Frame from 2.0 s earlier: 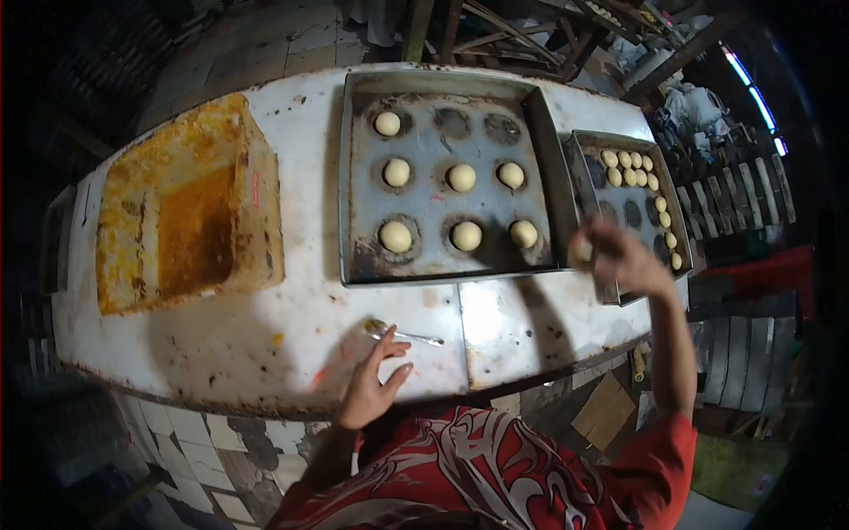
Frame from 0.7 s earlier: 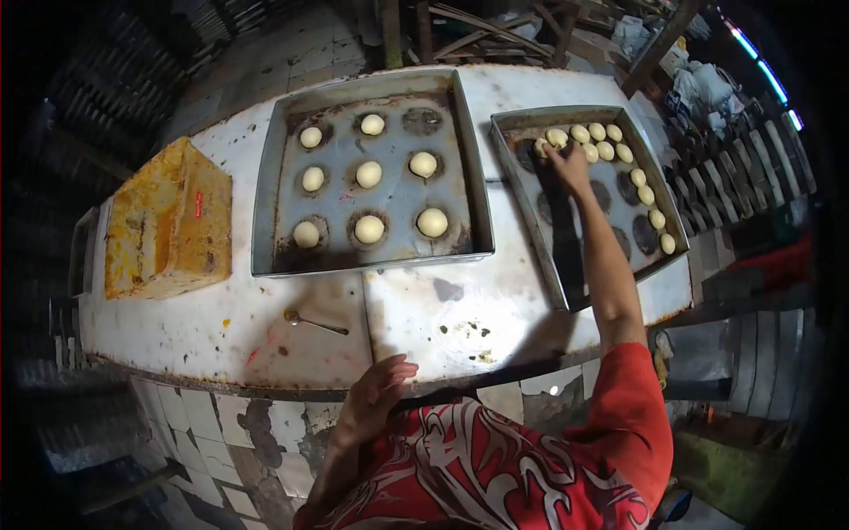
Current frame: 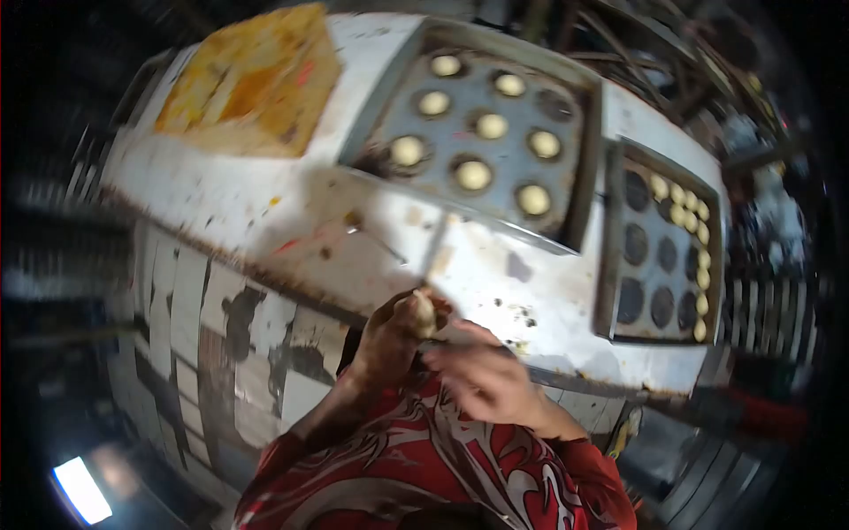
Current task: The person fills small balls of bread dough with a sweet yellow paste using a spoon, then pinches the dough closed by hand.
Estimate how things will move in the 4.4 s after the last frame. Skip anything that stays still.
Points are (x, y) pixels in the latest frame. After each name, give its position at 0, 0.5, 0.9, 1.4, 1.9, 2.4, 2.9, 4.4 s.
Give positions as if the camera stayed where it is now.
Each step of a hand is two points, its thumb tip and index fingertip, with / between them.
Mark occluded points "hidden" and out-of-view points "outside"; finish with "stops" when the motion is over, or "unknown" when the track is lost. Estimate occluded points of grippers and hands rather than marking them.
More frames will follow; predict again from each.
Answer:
metal spoon: (375, 238) (364, 216) (220, 68) (260, 127) (264, 169) (398, 249) (390, 250) (390, 250)
pale dough ball: (423, 314) (285, 253) (210, 162) (235, 218) (207, 170) (337, 263) (485, 320) hidden
left hand: (409, 302)/(430, 295) (288, 263)/(291, 240) (192, 178)/(208, 137) (220, 220)/(237, 207) (181, 166)/(202, 149) (305, 257)/(337, 220) (479, 307)/(503, 293) (501, 324)/(499, 280)
right hand: (452, 379)/(437, 360) (367, 230)/(367, 220) (220, 61)/(218, 59) (243, 117)/(251, 116) (230, 168)/(229, 161) (380, 237)/(381, 235) (504, 340)/(503, 326) (550, 288)/(549, 284)

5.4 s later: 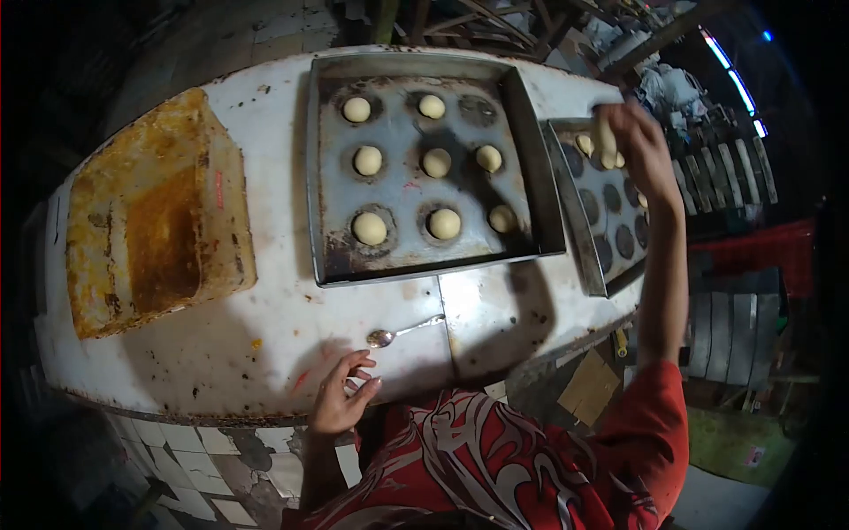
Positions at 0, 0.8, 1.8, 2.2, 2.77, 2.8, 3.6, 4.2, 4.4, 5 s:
metal spoon: (405, 330) (405, 330) (405, 330) (405, 330) (405, 330) (405, 330) (118, 256) (206, 264) (189, 240) (413, 170)
pale dough ball: (605, 138) (485, 117) (483, 114) (489, 111) (480, 106) stops
pale dough ball: (585, 144) (594, 136) (359, 393) (384, 392) (420, 393) (428, 382) (244, 391) (238, 382) (223, 374) (325, 410)
left hand: (378, 383)/(366, 353) (494, 399)/(482, 376) (369, 396)/(366, 376) (389, 401)/(386, 381) (440, 403)/(421, 381) (451, 395)/(433, 373) (249, 425)/(217, 364) (218, 389)/(237, 369) (207, 395)/(221, 365) (330, 422)/(318, 397)
right hand: (612, 122)/(594, 119) (597, 136)/(592, 133) (474, 120)/(470, 101) (481, 118)/(478, 107) (456, 286)/(442, 263) (446, 349)/(434, 331) (116, 278)/(117, 274) (182, 269)/(191, 260) (156, 260)/(175, 250) (425, 182)/(424, 175)

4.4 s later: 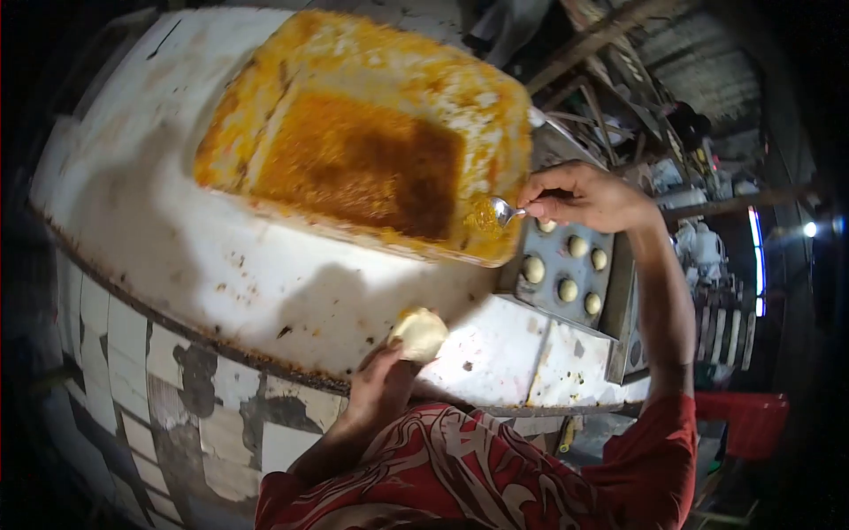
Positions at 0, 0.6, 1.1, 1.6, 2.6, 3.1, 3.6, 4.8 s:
metal spoon: (511, 212) (566, 244) (617, 319) (558, 370) (564, 380) stops
pale dough ball: (419, 335) (377, 377) (438, 343) (461, 324) (487, 369) (480, 356) (487, 403) hidden
left hand: (407, 352)/(421, 325) (485, 406)/(471, 383) (565, 411)/(562, 381) (554, 380)/(565, 355) (597, 409)/(593, 391) (583, 372)/(585, 375) (601, 411)/(605, 369) (552, 388)/(555, 372)
right hand: (531, 218)/(526, 218) (573, 257)/(573, 252) (623, 329)/(615, 325) (555, 386)/(564, 374) (612, 413)/(615, 410) (578, 413)/(593, 403) (594, 427)/(605, 418) (602, 359)/(604, 359)

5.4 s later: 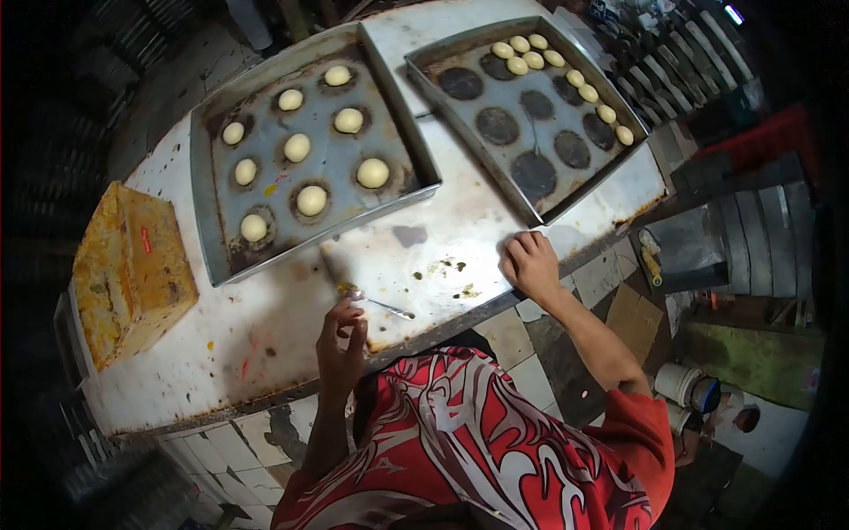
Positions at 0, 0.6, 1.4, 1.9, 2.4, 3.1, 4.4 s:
metal spoon: (374, 302) (374, 302) (374, 302) (374, 302) (338, 320) (290, 344) (119, 337)
square metal baking tray: (533, 110) (533, 110) (382, 107) (280, 150) (290, 144) stops
pale dough ball: hidden (535, 175) (321, 231) stops
pale dough ball: (625, 135) (625, 135) (625, 135) (625, 135) (425, 95) (332, 334) (250, 304)
left hand: (362, 323)/(348, 302) (517, 192)/(495, 183) (340, 256)/(290, 218) (304, 280)/(252, 274) (298, 329)/(268, 317) (243, 373)/(233, 354) (130, 383)/(136, 359)
right hand: (508, 257)/(508, 250) (564, 158)/(568, 151) (569, 108)/(569, 86) (414, 46)/(409, 28) (361, 154)/(369, 136) (287, 353)/(291, 349) (111, 349)/(112, 343)

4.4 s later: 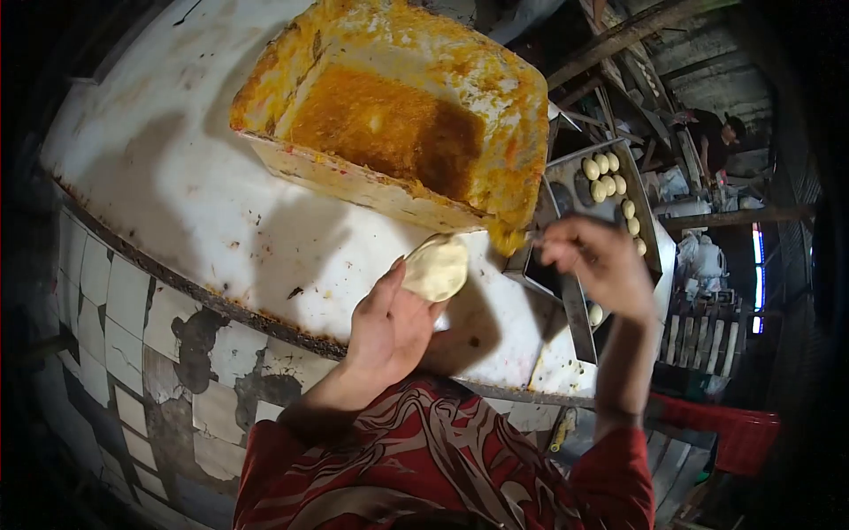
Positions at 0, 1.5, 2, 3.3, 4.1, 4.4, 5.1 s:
metal spoon: (528, 238) (477, 300) stops
pale dough ball: (436, 269) (524, 371) (600, 394) hidden (613, 280) stops
pale dough ball: (639, 246) (639, 246) (639, 246) (639, 246) (638, 246) (635, 243) (549, 391)
left hand: (393, 259)/(434, 244) (543, 377)/(551, 356) (615, 396)/(615, 389) (591, 406)/(597, 378) (537, 400)/(541, 365) (561, 408)/(563, 380) (559, 410)/(560, 384)
right hand: (541, 249)/(539, 243) (556, 400)/(565, 390) (620, 412)/(628, 403) (606, 372)/(611, 364) (640, 254)/(648, 249) (648, 247)/(647, 241) (569, 397)/(568, 362)

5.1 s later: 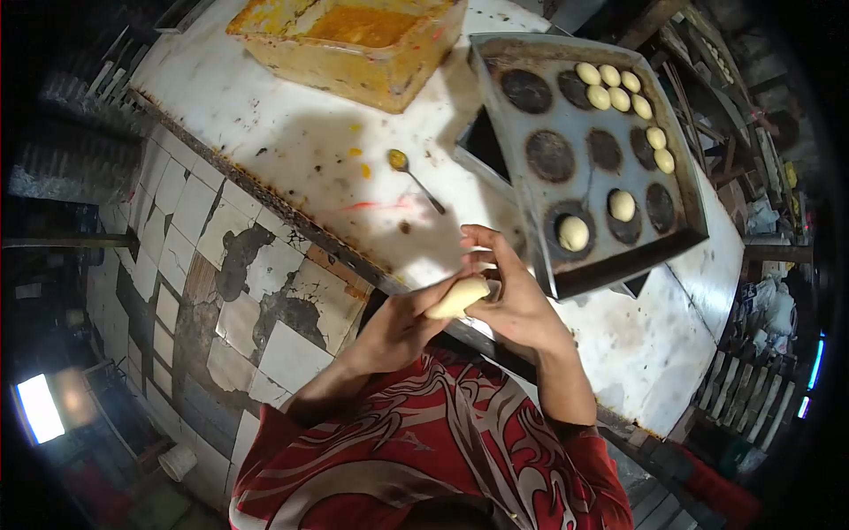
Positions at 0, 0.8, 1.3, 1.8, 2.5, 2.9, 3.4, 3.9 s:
metal spoon: (417, 182) (349, 167) (429, 183) (437, 196) stops
pale dough ball: (458, 297) (335, 168) (306, 169) (400, 251) (600, 354) (618, 363) (604, 334) hidden
left hand: (440, 310)/(452, 269) (291, 153)/(322, 150) (272, 156)/(298, 147) (384, 235)/(403, 240) (619, 360)/(622, 354) (636, 361)/(640, 360) (613, 340)/(638, 308) (555, 354)/(569, 331)
right hand: (466, 300)/(467, 236) (342, 169)/(339, 159) (417, 187)/(422, 178) (388, 259)/(397, 239) (614, 406)/(623, 396) (614, 398)/(627, 391) (612, 353)/(619, 347) (620, 355)/(626, 352)

